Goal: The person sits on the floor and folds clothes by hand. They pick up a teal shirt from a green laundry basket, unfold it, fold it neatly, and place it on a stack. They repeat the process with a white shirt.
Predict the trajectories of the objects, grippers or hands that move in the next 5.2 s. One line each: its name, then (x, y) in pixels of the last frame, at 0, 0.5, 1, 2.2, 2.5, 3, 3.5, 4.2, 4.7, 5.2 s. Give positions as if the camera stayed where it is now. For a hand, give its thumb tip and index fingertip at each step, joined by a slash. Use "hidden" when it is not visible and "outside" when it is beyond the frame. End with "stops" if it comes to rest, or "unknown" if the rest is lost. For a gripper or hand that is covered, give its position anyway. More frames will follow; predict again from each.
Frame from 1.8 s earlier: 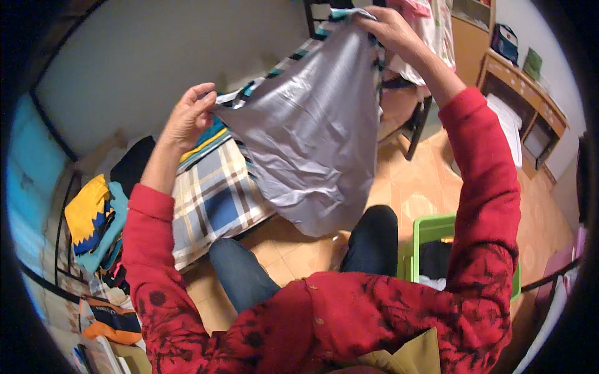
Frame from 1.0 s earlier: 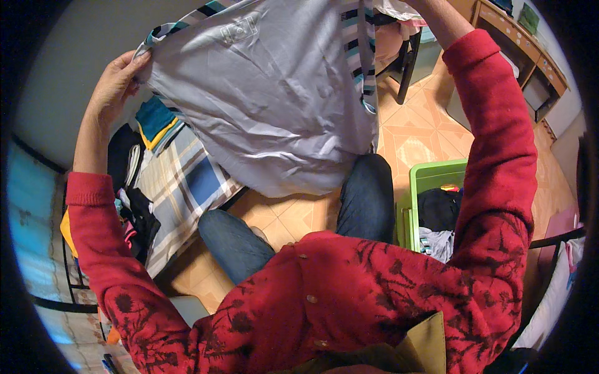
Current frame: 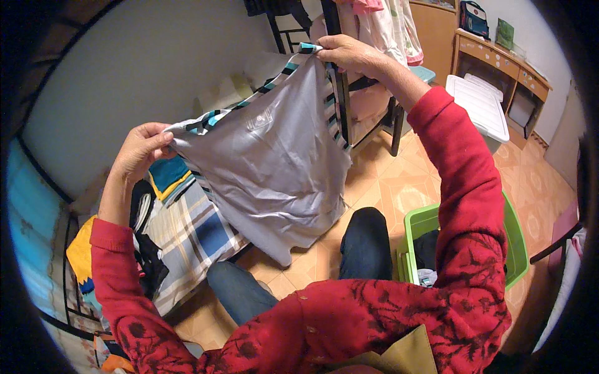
white sleeveless shirt with striped trim: (276, 159) (278, 155) (278, 175) (222, 64) (242, 175) (254, 208) (243, 213) (248, 215) (240, 192) (250, 204)
left hand: (170, 132)/(171, 131) (178, 133)/(171, 139) (182, 123)/(177, 133) (110, 79)/(112, 77) (155, 209)/(153, 206) (164, 245)/(163, 238) (169, 231)/(165, 237) (196, 197)/(192, 201) (170, 180)/(166, 180) (180, 177)/(171, 176)
right hand: (316, 58)/(317, 58) (308, 47)/(310, 49) (344, 111)/(336, 95) (122, 12)/outside (178, 237)/(174, 235) (215, 267)/(203, 257) (262, 135)/(266, 130) (251, 130)/(253, 130) (250, 95)/(254, 94) (254, 112)/(258, 107)

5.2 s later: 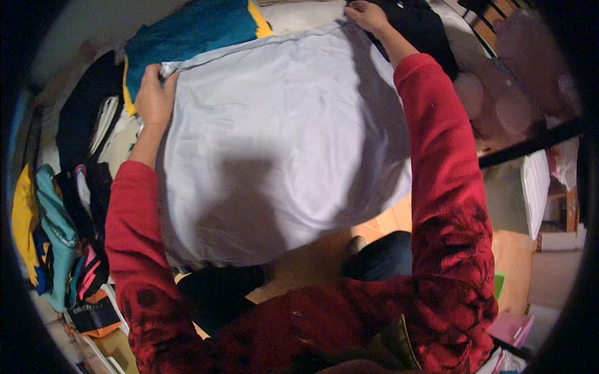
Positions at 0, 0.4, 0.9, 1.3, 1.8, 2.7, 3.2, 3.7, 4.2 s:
white sleeveless shirt with striped trim: (281, 150) (292, 156) (276, 153) (281, 144) (272, 156) (268, 151) (270, 148) (272, 154) (275, 159)
left hand: (174, 73)/(159, 69) (189, 136)/(177, 115) (252, 247)/(254, 228) (247, 241)/(255, 227) (257, 249)/(247, 238) (273, 232)/(275, 228) (268, 227)/(271, 229) (273, 245)/(273, 250) (266, 256)/(266, 259)
right hand: (347, 13)/(353, 8) (412, 126)/(416, 100) (400, 140)/(410, 128) (420, 111)/(417, 116) (414, 161)/(417, 156) (434, 159)/(441, 162) (420, 168)/(432, 154) (426, 167)/(433, 163) (433, 157)/(438, 155)

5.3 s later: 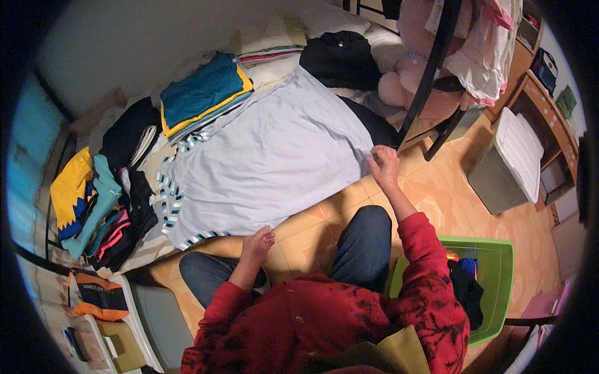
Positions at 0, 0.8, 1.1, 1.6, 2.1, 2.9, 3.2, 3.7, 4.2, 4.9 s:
left hand: (265, 227)/(265, 228) (264, 232)/(264, 235) (266, 241)/(269, 244) (187, 160)/(184, 152) (194, 150)/(190, 138) (183, 124)/(182, 129) (178, 119)/(176, 120) (184, 129)/(179, 114) (232, 187)/(227, 166) (267, 226)/(267, 216)
right hand: (368, 157)/(375, 152) (369, 144)/(374, 140) (366, 123)/(370, 120) (307, 77)/(311, 75) (305, 73)/(310, 69) (306, 56)/(308, 58) (310, 54)/(313, 55) (293, 72)/(296, 59) (344, 114)/(350, 102) (369, 150)/(383, 144)

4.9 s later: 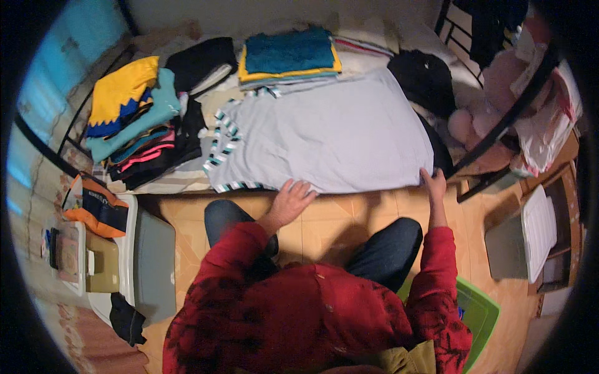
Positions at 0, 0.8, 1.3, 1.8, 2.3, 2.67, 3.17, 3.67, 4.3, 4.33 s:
white sleeveless shirt with striped trim: (318, 136) (325, 137) (323, 130) (319, 132) (318, 128) (318, 128) (319, 138) (328, 127) (325, 139) (325, 139)
left hand: (308, 201)/(312, 192) (310, 202)/(314, 195) (297, 155)/(299, 162) (300, 160)/(292, 159) (285, 159)/(277, 149) (274, 108)/(272, 100) (275, 99)/(276, 94) (276, 92)/(274, 90) (282, 121)/(284, 113) (280, 121)/(282, 113)
right hand: (421, 170)/(434, 170) (426, 173)/(431, 181) (430, 128)/(428, 135) (395, 141)/(403, 125) (398, 137)/(407, 123) (391, 95)/(392, 85) (379, 78)/(375, 74) (397, 85)/(395, 82) (402, 108)/(400, 104) (401, 107)/(400, 103)

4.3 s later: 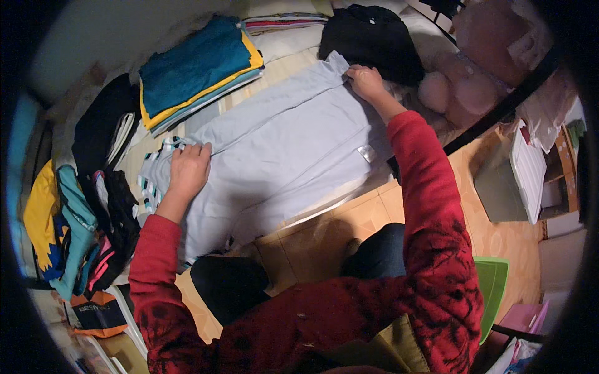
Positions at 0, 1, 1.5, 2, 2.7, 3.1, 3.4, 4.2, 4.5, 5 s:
white sleeveless shirt with striped trim: (270, 159) (260, 164) (257, 160) (263, 160) (252, 163) (247, 171) (238, 174) (254, 171) (256, 166) (256, 166)
left hand: (209, 160)/(207, 149) (205, 155)/(200, 131) (178, 138)/(177, 136) (172, 142)/(172, 136) (163, 160)/(164, 150) (153, 194)/(140, 190) (153, 181)/(134, 175) (144, 159)/(140, 148) (210, 150)/(203, 131) (201, 157)/(192, 142)
right hand: (353, 82)/(350, 77) (340, 55)/(340, 44) (338, 49)/(346, 41) (337, 52)/(339, 44) (295, 93)/(296, 74) (210, 133)/(199, 121) (202, 128)/(198, 121) (226, 133)/(217, 116) (306, 84)/(309, 72) (331, 91)/(334, 71)

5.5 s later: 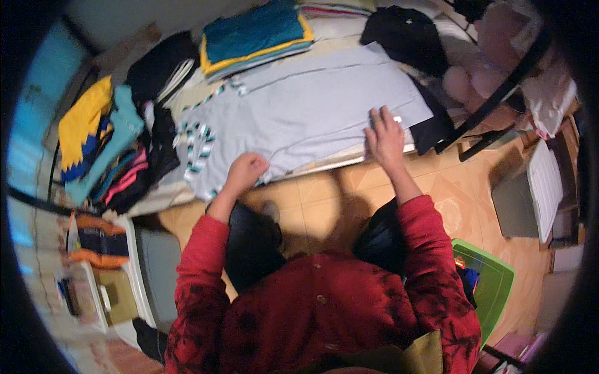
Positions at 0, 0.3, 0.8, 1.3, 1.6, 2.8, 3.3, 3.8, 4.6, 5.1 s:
left hand: (268, 165)/(261, 166) (261, 158)/(260, 162) (259, 179)/(261, 170) (270, 175)/(265, 160) (269, 171)/(268, 163) (270, 168)/(267, 167) (263, 166)/(256, 169) (261, 161)/(253, 168) (281, 165)/(277, 144) (298, 174)/(296, 145)
right hand: (366, 130)/(374, 110) (368, 127)/(374, 109) (367, 126)/(373, 109) (365, 126)/(373, 108) (312, 169)/(311, 147) (271, 154)/(275, 149) (262, 161)/(262, 146) (262, 170)/(263, 148) (407, 98)/(420, 98) (410, 99)/(418, 99)

